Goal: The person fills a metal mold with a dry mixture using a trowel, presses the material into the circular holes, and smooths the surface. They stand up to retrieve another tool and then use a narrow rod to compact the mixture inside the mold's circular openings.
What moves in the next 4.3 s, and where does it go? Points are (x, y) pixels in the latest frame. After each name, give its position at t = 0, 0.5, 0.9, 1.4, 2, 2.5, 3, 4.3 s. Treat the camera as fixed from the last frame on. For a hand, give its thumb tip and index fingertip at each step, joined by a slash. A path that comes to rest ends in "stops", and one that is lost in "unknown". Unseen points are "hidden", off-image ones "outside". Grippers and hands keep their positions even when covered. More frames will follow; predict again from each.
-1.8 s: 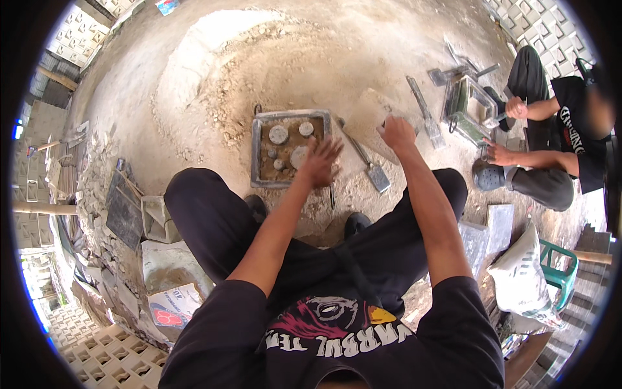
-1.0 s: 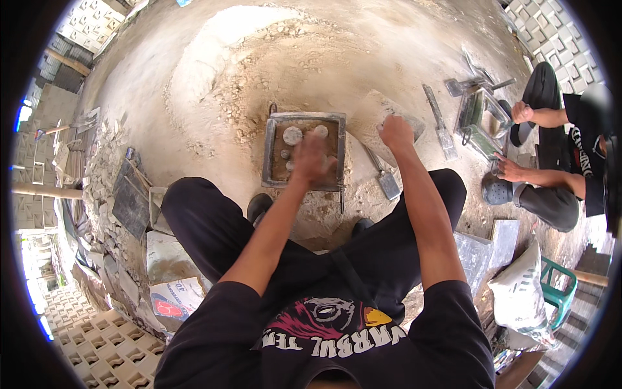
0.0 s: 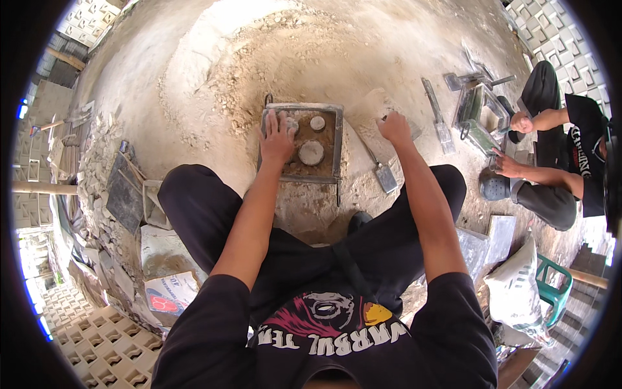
flat rectangular trowel: (384, 119) (362, 101) (351, 87) (335, 69) (334, 62) (334, 62) (334, 62) hidden
flat-headed metal tamper: (377, 163) (377, 163) (377, 163) (377, 163) (385, 134) hidden hidden hidden
left hand: (294, 130)/(285, 113) (308, 143)/(296, 121) (318, 120)/(306, 100) (323, 121)/(312, 106) (308, 123)/(299, 112) unknown
right hand: (377, 120)/(388, 120) (361, 92)/(367, 94) (359, 85)/(369, 83) (353, 79)/(357, 78) (378, 132)/(384, 141) unknown

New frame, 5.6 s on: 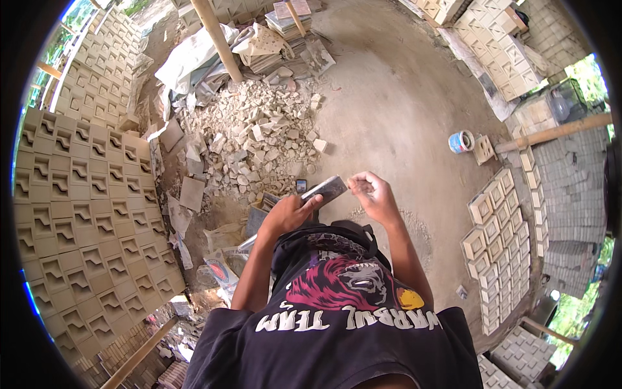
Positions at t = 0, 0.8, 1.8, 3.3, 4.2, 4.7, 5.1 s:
flat-headed metal tamper: (301, 204) (323, 94) (326, 94) (323, 99) (318, 76) (349, 66) (414, 82)
thin hooked metal rod: hidden hidden hidden (328, 95) (320, 74) (340, 55) (398, 69)
left hand: (320, 197)/(303, 219) (329, 85)/(332, 100) (327, 89)/(329, 90) (310, 101)/(318, 97) (313, 74)/(319, 73) (335, 71)/(338, 68) (412, 90)/(404, 84)
right hand: (351, 181)/(353, 182) (391, 59)/(394, 63) (324, 91)/(326, 90) (339, 86)/(340, 90) (326, 66)/(335, 69) (339, 32)/(336, 37) (369, 39)/(360, 44)

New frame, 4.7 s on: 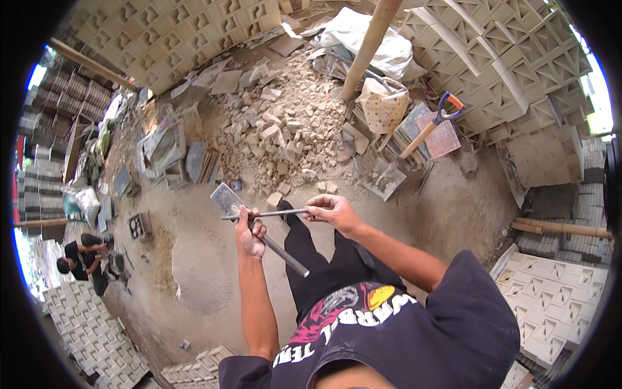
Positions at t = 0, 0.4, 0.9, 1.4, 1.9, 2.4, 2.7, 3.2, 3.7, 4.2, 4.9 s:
flat-headed metal tamper: (255, 227) (217, 300) (175, 347) (132, 302) (106, 274) (85, 255) (85, 260) (93, 256) (93, 240) (93, 257) (97, 247)
thin hooked metal rod: (266, 214) (215, 284) (164, 330) (125, 281) (94, 244) (75, 206) (76, 206) (76, 228) (81, 225) (74, 238) (84, 252)
left hand: (240, 210)/(250, 213) (198, 293)/(213, 288) (163, 342)/(181, 343) (122, 302)/(137, 299) (99, 268)/(108, 268) (79, 255)/(86, 249) (82, 264)/(82, 257) (93, 263)/(94, 261) (95, 251)/(94, 249) (96, 268)/(94, 267) (101, 257)/(100, 257)
right hand: (312, 209)/(309, 207) (237, 253)/(237, 240) (153, 298)/(151, 289) (113, 242)/(112, 241) (83, 228)/(87, 231) (71, 204)/(72, 207) (73, 208)/(75, 209) (75, 225)/(80, 228) (79, 222)/(82, 224) (72, 233)/(75, 236) (80, 246)/(82, 245)

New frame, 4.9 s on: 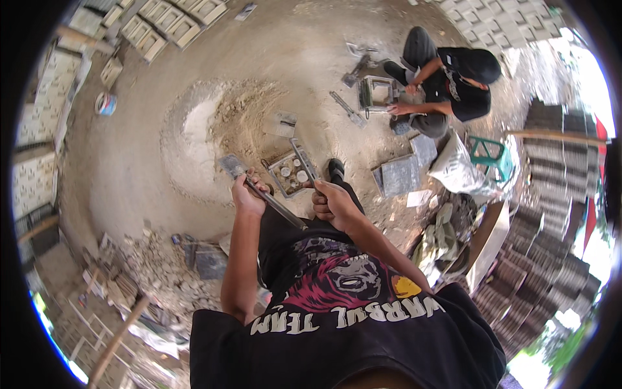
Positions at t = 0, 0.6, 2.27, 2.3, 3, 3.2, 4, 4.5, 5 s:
flat-headed metal tamper: (259, 191) (291, 186) (296, 186) (296, 184) (311, 176) (309, 157) stops
thin hooked metal rod: (307, 167) (327, 148) (319, 146) stops
left hand: (243, 174)/(251, 168) (280, 177)/(286, 176) (282, 176)/(288, 174) (282, 173)/(287, 172) (295, 157)/(305, 159) (276, 150)/(278, 151) (271, 175)/(271, 178) stops
right hand: (319, 183)/(308, 187) (327, 151)/(326, 156) (313, 150)/(314, 146) (313, 152)/(312, 148) (305, 182)/(305, 181) (299, 158)/(306, 159) (301, 146)/(304, 154) (305, 148)/(305, 156) (306, 153)/(309, 159)

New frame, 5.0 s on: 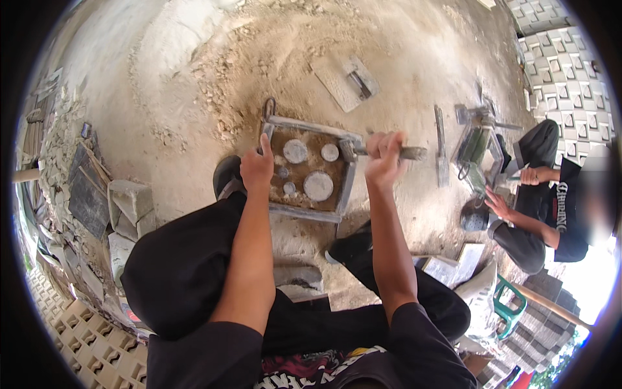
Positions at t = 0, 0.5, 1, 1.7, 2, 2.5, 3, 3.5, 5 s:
flat-headed metal tamper: (379, 152) (360, 139) (354, 142) (331, 134) (322, 124) (303, 125) (281, 111) (326, 123) (381, 138)
right hand: (396, 136)/(383, 156) (376, 112)/(368, 143) (372, 123)/(369, 153) (345, 111)/(336, 138) (327, 91)/(323, 123) (302, 96)/(301, 128) (270, 88)/(280, 114) (312, 97)/(320, 131) (383, 118)/(384, 145)

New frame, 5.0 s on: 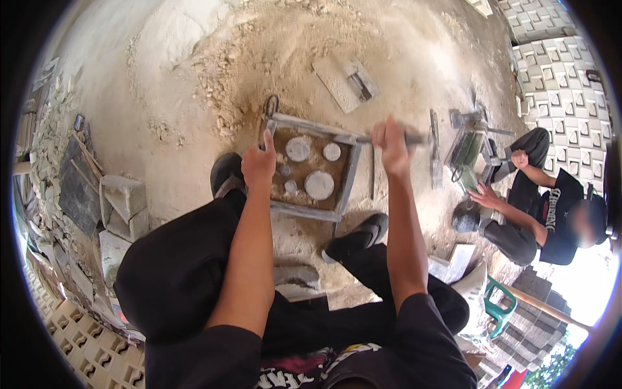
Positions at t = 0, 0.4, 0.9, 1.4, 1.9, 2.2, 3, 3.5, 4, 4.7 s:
flat-headed metal tamper: (387, 139) (379, 137) (349, 136) (334, 130) (308, 125) (297, 134) (314, 124) (325, 126) (310, 123) (328, 112)
right hand: (389, 120)/(389, 145) (381, 120)/(380, 144) (340, 115)/(346, 141) (325, 112)/(328, 135) (292, 110)/(294, 133) (274, 113)/(284, 138) (290, 95)/(297, 128) (302, 96)/(305, 119) (281, 90)/(294, 115) (307, 92)/(316, 119)

